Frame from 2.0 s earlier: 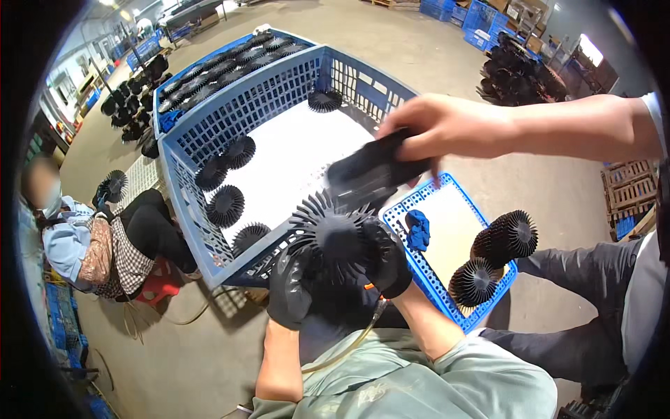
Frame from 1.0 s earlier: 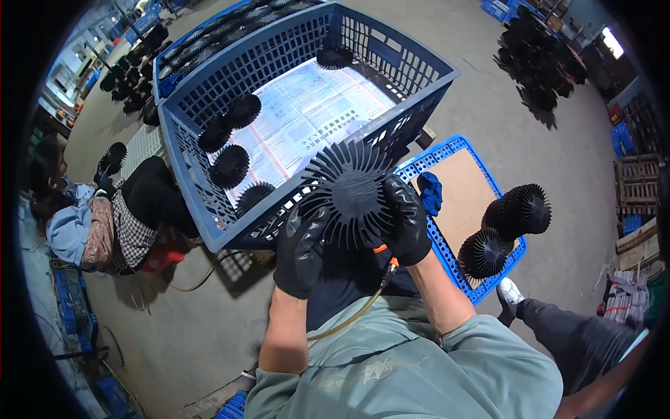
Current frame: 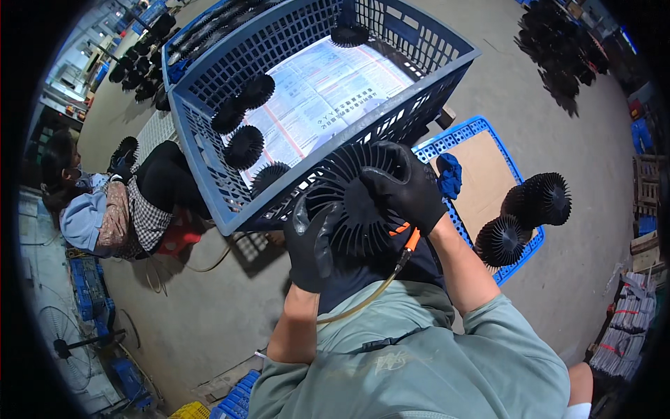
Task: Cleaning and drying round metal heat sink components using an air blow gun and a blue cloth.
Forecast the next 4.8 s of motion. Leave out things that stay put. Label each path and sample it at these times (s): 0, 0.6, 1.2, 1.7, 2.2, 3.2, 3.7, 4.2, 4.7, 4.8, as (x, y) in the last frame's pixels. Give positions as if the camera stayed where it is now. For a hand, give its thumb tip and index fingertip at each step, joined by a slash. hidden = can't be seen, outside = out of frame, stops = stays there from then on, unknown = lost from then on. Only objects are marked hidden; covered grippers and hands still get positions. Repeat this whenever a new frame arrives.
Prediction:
black round finned heat sink: (361, 199) (346, 207) (333, 195) (315, 190) (316, 185) (288, 92) (282, 116) (285, 123) (277, 120) (277, 120)
left hand: (331, 219)/(337, 202) (308, 223)/(309, 208) (293, 213)/(295, 199) (294, 222)/(291, 214) (299, 207)/(291, 192) (217, 173)/(189, 169) stops
right hand: (366, 177)/(378, 147) (393, 182)/(387, 153) (356, 168)/(363, 135) (357, 169)/(348, 126) (341, 158)/(332, 114) (297, 75)/(295, 76) (289, 95)/(288, 103) (286, 105)/(294, 112) (281, 163)/(266, 154) (286, 190)/(263, 185)

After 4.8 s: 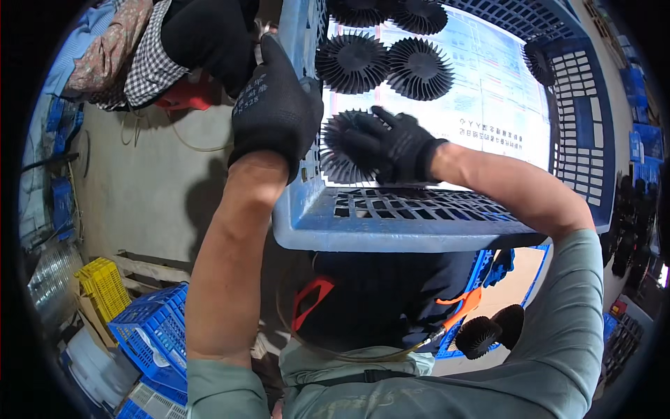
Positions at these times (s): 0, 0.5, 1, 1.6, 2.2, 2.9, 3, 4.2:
black round finned heat sink: (353, 147) (351, 131) (353, 135) (362, 127) stops
round finned heat sink with silver center: (477, 337) (477, 337) (477, 337) (477, 337) (477, 337) (470, 326) (470, 328) (400, 274)
blue cloth: (501, 265) (501, 265) (501, 265) (501, 265) (501, 265) (501, 265) (501, 265) (500, 248)
left hand: (304, 81)/(264, 40) (307, 75)/(265, 32) (298, 84)/(258, 42) (263, 61)/(254, 34) (354, 86)/(324, 40) (468, 330)/(477, 310) (469, 334)/(476, 314) (333, 289)/(351, 281)
right hand: (371, 160)/(349, 131) (373, 155)/(351, 144) (366, 160)/(346, 147) (623, 209)/(629, 174) (486, 346)/(485, 351) (468, 336)/(467, 337) (467, 338)/(466, 339) (492, 249)/(515, 247)

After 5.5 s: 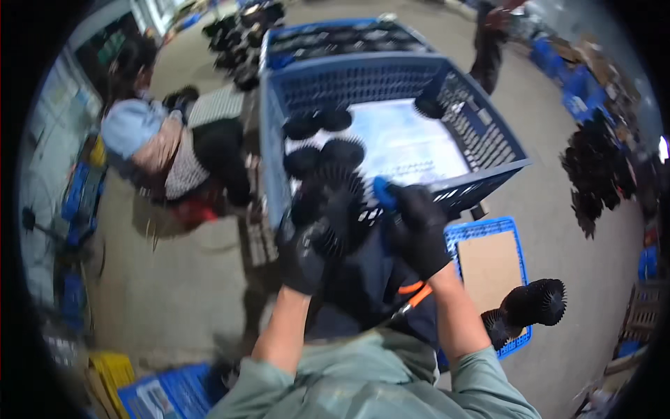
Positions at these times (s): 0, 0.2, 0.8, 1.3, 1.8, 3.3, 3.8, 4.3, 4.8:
round finned heat sink with silver center: (329, 204) (314, 230) (334, 225) (332, 232) (320, 215) (320, 218) stops
blue cloth: (384, 193) (321, 217) (344, 177) (340, 199) (407, 217) (381, 212) (354, 238) (320, 267) (332, 241)
left hand: (323, 234)/(320, 200) (314, 248)/(312, 218) (329, 246)/(325, 224) (323, 252)/(324, 230) (293, 233)/(293, 219) (297, 238)/(295, 223) (295, 234)/(296, 221) stops
right hand: (384, 213)/(387, 185) (323, 240)/(316, 219) (346, 202)/(347, 177) (339, 215)/(340, 195) (416, 209)/(414, 199) (384, 221)/(371, 208) (353, 251)/(340, 240) (334, 285)/(318, 270) (339, 262)/(333, 247)

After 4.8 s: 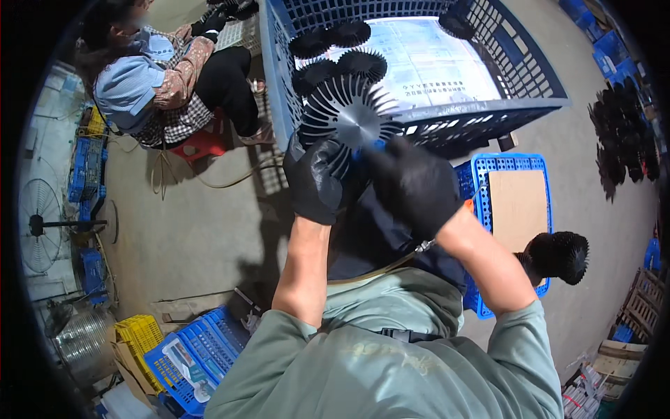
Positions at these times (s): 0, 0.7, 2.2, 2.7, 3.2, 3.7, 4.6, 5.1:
round finned heat sink with silver center: (357, 126) (348, 126) (344, 116) (357, 124) (320, 146) (280, 155) (333, 138) (308, 157)
blue cloth: (368, 151) (377, 106) (359, 100) (364, 153) (321, 208) (347, 143) (512, 212) (512, 206)
left hand: (327, 140)/(325, 126) (324, 143)/(323, 125) (329, 128)/(332, 113) (329, 142)/(328, 124) (287, 168)/(287, 149) (245, 177)/(245, 153) (292, 157)/(294, 137) (277, 176)/(272, 147)
right hand: (377, 177)/(370, 158) (393, 134)/(381, 112) (354, 132)/(339, 113) (359, 189)/(344, 166) (326, 236)/(311, 210) (365, 169)/(354, 149) (518, 206)/(533, 191) (444, 209)/(459, 203)

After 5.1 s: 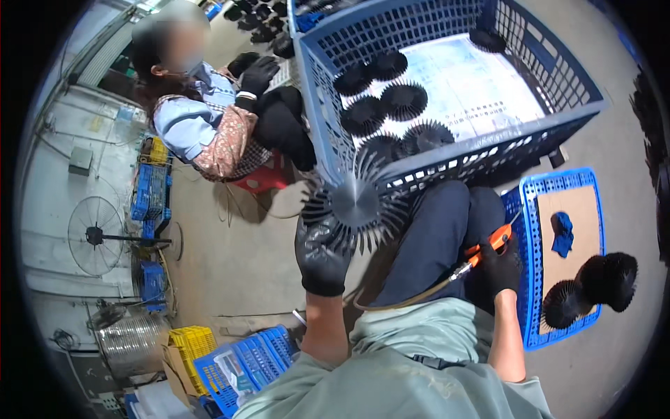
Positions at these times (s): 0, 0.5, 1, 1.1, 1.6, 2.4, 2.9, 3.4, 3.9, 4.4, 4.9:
round finned heat sink with silver center: (355, 202) (289, 241) (274, 253) (273, 257) (288, 251) (294, 253) (295, 256) (303, 253) (305, 252) (293, 254) (319, 232)
orange air blow gun with hose: (492, 244) (584, 226) (381, 266) (369, 275) (362, 269) (365, 244) (361, 243) (336, 251) (340, 260) (521, 204) (538, 271)
left hand: (327, 220)/(323, 194) (270, 272)/(268, 248) (266, 272)/(257, 254) (268, 280)/(260, 261) (277, 273)/(270, 255) (278, 269)/(274, 255) (283, 272)/(278, 258) (290, 268)/(286, 255) (292, 266)/(290, 253) (279, 275)/(274, 259) (290, 261)/(293, 225)
right hand: (491, 243)/(508, 235) (592, 224)/(571, 197) (341, 300)/(359, 287) (335, 302)/(355, 289) (333, 292)/(353, 281) (341, 267)/(361, 260) (338, 265)/(360, 255) (314, 270)/(339, 260) (323, 277)/(341, 267) (533, 205)/(511, 193) (533, 270)/(535, 267)

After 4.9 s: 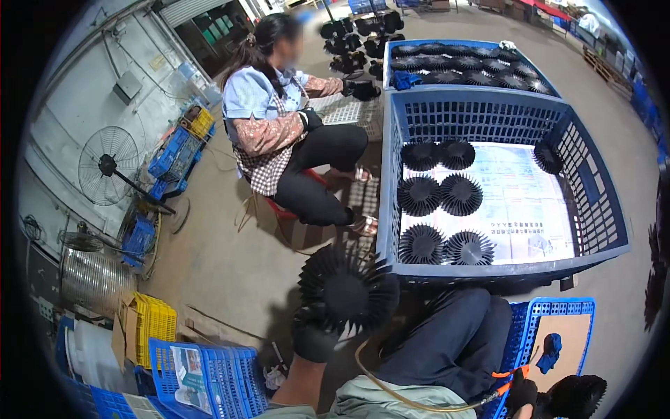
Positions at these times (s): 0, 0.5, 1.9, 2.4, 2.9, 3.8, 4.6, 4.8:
round finned heat sink with silver center: (347, 292) (393, 279) (417, 271) (404, 266) (417, 264) (413, 264) (412, 262) (410, 259)
left hand: (309, 309)/(322, 274) (359, 293)/(369, 281) (393, 293)/(397, 278) (393, 283)/(392, 263) (390, 277)/(394, 259) (386, 273)/(389, 251) (384, 275)/(384, 249) (385, 273)/(385, 246)
right hand: (513, 376)/(515, 373) (523, 370)/(525, 363) (466, 229)/(472, 208) (415, 280)/(403, 254) (412, 318)/(416, 289) (421, 310)/(428, 282) (467, 286)/(471, 257) (443, 282)/(443, 254)

